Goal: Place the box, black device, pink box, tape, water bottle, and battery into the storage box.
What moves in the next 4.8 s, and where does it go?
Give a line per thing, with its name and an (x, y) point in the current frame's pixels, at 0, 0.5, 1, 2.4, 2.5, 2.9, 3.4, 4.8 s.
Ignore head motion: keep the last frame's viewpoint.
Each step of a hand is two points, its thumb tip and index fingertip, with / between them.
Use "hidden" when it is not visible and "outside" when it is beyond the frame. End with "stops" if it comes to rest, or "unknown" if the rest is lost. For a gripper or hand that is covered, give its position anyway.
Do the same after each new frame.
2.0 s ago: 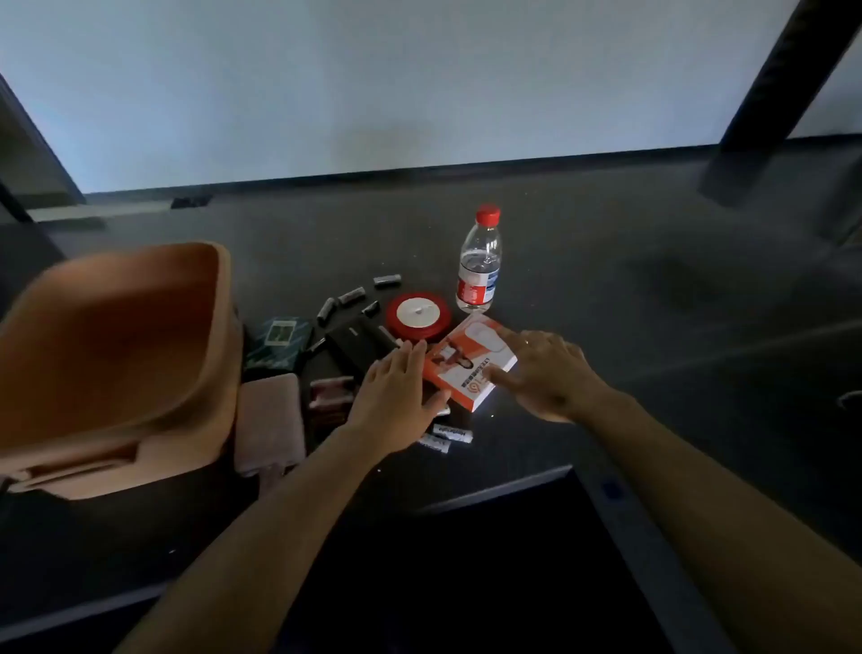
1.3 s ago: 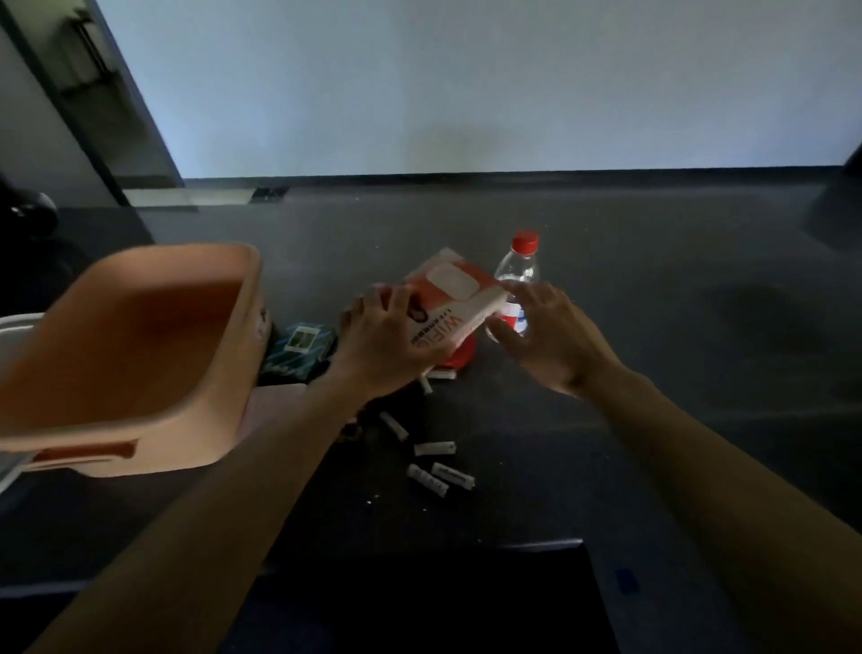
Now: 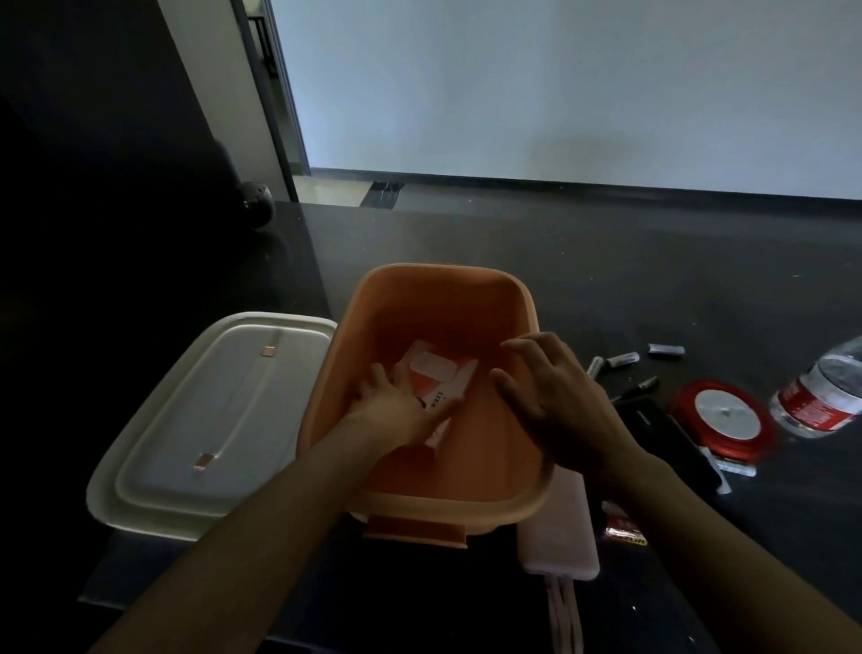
orange and white WiFi box: (434, 387) (407, 385) (414, 375) (404, 374) stops
black device with strap: (667, 440) (667, 440) (667, 440) (667, 440) (667, 440) (667, 441) (668, 445) (474, 332)
left hand: (460, 397)/(403, 350) (423, 419)/(428, 365) (421, 417)/(422, 358) (688, 436)/(647, 377) (667, 454)/(617, 396) (703, 504)/(639, 392) (717, 497)/(658, 394) (492, 369)/(459, 282)
right hand: (490, 371)/(498, 346) (475, 326)/(484, 313) (495, 318)/(506, 301) (749, 440)/(740, 412) (733, 451)/(724, 416) (744, 417)/(738, 387) (738, 428)/(730, 396) (556, 311)/(550, 275)

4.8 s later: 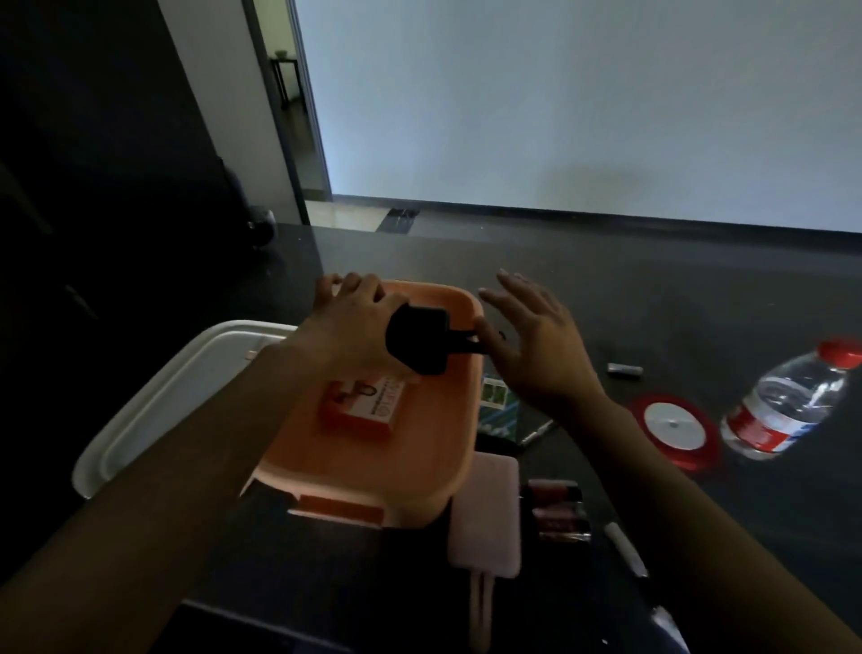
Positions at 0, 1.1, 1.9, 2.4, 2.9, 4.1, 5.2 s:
black device with strap: (415, 338) (426, 402) (431, 406) (435, 382) (428, 378) stops
pink box with strap: (486, 512) (486, 512) (486, 512) (486, 512) (486, 512) (540, 485) (395, 456)
left hand: (426, 372)/(408, 294) (397, 416)/(448, 384) (410, 450)/(429, 348) (418, 409)/(417, 327) (459, 387)/(452, 330) (584, 522)/(553, 413) (364, 472)/(417, 423)
right hand: (475, 319)/(480, 289) (456, 336)/(456, 322) (458, 337)/(459, 323) (465, 335)/(460, 323) (548, 358)/(534, 358) (580, 294)/(551, 299) (463, 307)/(464, 308)

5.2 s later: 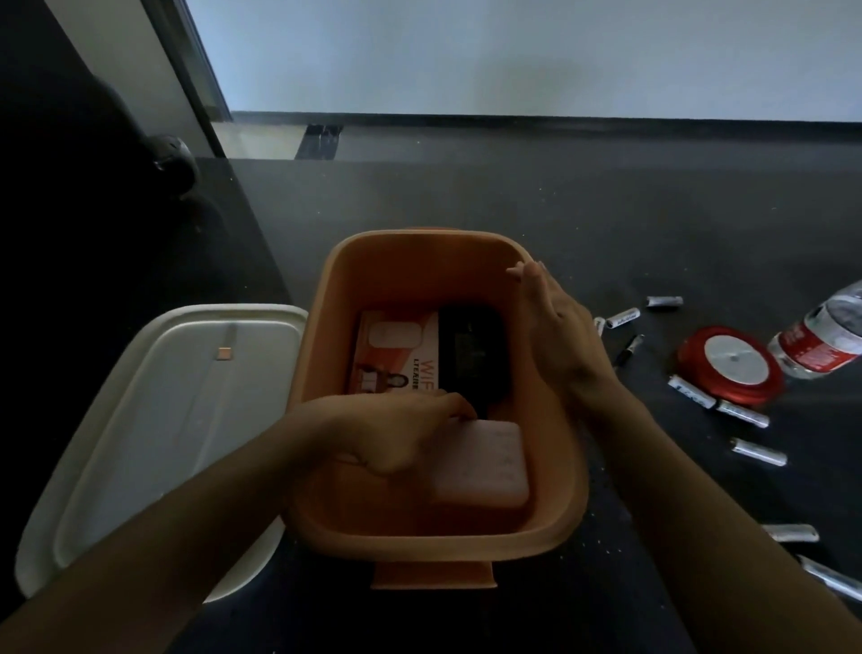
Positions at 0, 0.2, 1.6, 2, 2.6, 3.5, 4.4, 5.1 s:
pink box with strap: (471, 463) (470, 471) (449, 489) stops
red tape roll with white center: (734, 361) (734, 361) (734, 361) (771, 364) (728, 353) (413, 335) (452, 331) (477, 316)
left hand: (438, 490)/(478, 412) (434, 500)/(476, 418) (640, 374)/(645, 324) (783, 389)/(742, 308) (758, 391)/(728, 298) (437, 375)/(410, 265) (449, 371)/(443, 255) (521, 312)/(494, 250)
right hand: (535, 264)/(515, 260) (535, 263)/(512, 262) (678, 323)/(672, 302) (841, 369)/(821, 355) outside (527, 302)/(524, 278) (513, 316)/(527, 275) (565, 304)/(568, 277)

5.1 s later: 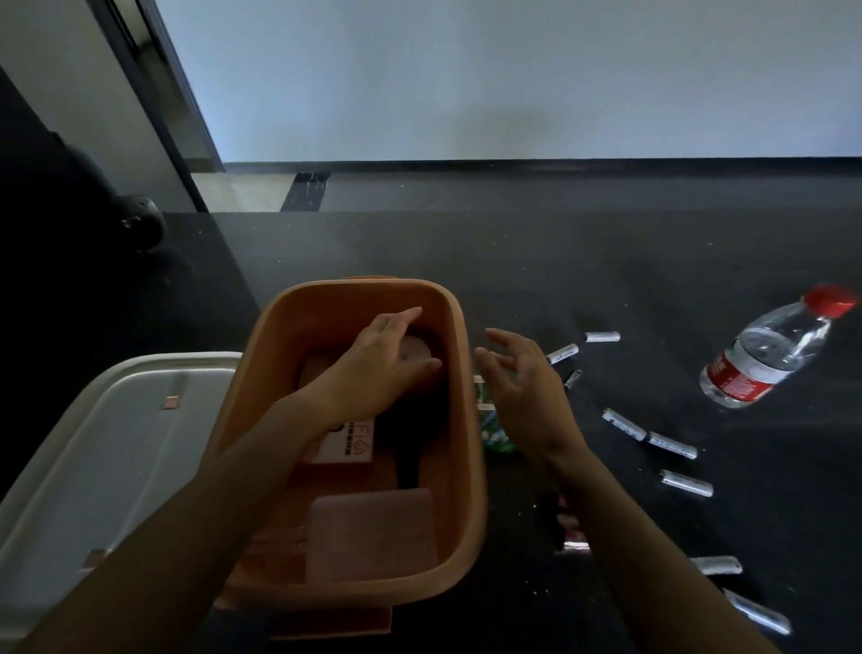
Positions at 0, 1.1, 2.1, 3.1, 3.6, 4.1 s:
water bottle with red cap: (768, 351) (703, 325) (328, 345) (323, 386) (325, 368) (325, 368)
left hand: (440, 355)/(419, 297) (572, 361)/(543, 301) (288, 355)/(277, 306) (276, 348)/(269, 305) (418, 355)/(412, 299) (667, 445)/(646, 374)
right hand: (477, 347)/(485, 320) (735, 266)/(754, 231) (307, 310)/(322, 264) (306, 420)/(324, 356) (508, 341)/(514, 305) (699, 447)/(695, 414)

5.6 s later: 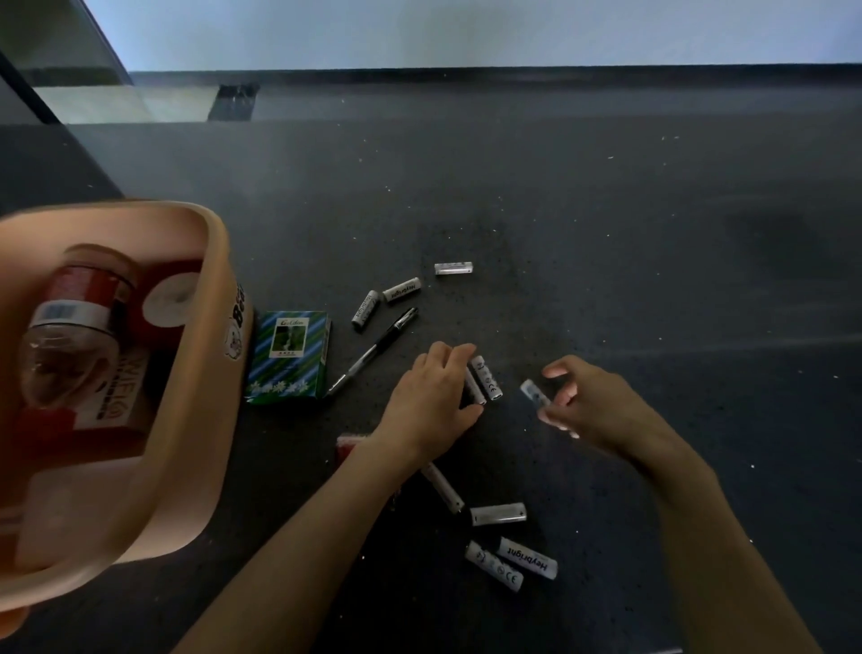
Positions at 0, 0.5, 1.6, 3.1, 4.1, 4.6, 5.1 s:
white AA battery: (473, 386) (462, 382) (48, 378) hidden hidden hidden hidden
white AA battery: (486, 378) (476, 380) (354, 403) (485, 382) (464, 448) (460, 445) (456, 447)
white AA battery: (536, 395) (489, 378) (82, 367) hidden hidden hidden hidden
white AA battery: (498, 514) (498, 514) (498, 514) (498, 514) (498, 514) (487, 481) (475, 450)
left hand: (484, 401)/(474, 334) (463, 398)/(462, 326) (76, 397)/(54, 281) (492, 411)/(490, 344) (466, 497)/(511, 420) (463, 469)/(490, 391) (459, 467)/(472, 412)
right hand: (533, 414)/(534, 368) (479, 410)/(472, 338) (69, 397)/(60, 334) (498, 395)/(504, 344) (498, 450)/(505, 405) (457, 516)/(504, 429) (458, 483)/(474, 394)

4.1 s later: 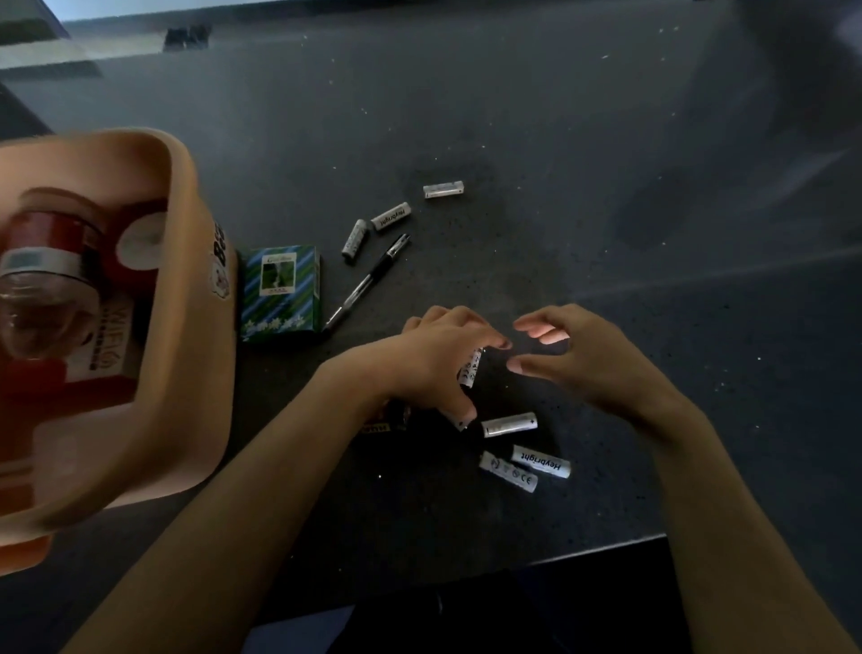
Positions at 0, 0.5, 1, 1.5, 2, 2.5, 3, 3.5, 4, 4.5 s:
white AA battery: (470, 367) (466, 364) (461, 367) (309, 268) (100, 327) hidden hidden hidden hidden hidden
white AA battery: (509, 425) (495, 396) (482, 367) (319, 262) hidden hidden hidden hidden hidden hidden
white AA battery: (354, 239) (354, 239) (354, 239) (354, 239) (354, 239) (354, 239) (356, 232) (355, 224) (367, 226) (214, 193)
white AA battery: (443, 189) (443, 189) (443, 189) (443, 189) (443, 189) (441, 189) (439, 190) (428, 214) (409, 217) (253, 183)
left hand: (475, 412)/(515, 335) (470, 386)/(492, 309) (466, 385)/(475, 332) (333, 294)/(330, 227) (124, 335)/(132, 272) (296, 190)/(287, 117) (358, 247)/(348, 210) (364, 237)/(359, 191) (383, 246)/(375, 190) (241, 227)/(209, 102)
right hand: (505, 363)/(508, 321) (468, 431)/(509, 346) (467, 400)/(476, 314) (311, 310)/(303, 199) (97, 323)/(70, 231) (354, 238)/(356, 188) (434, 206)/(426, 165) (406, 228)/(410, 188) (395, 237)/(391, 179) (251, 223)/(213, 122)

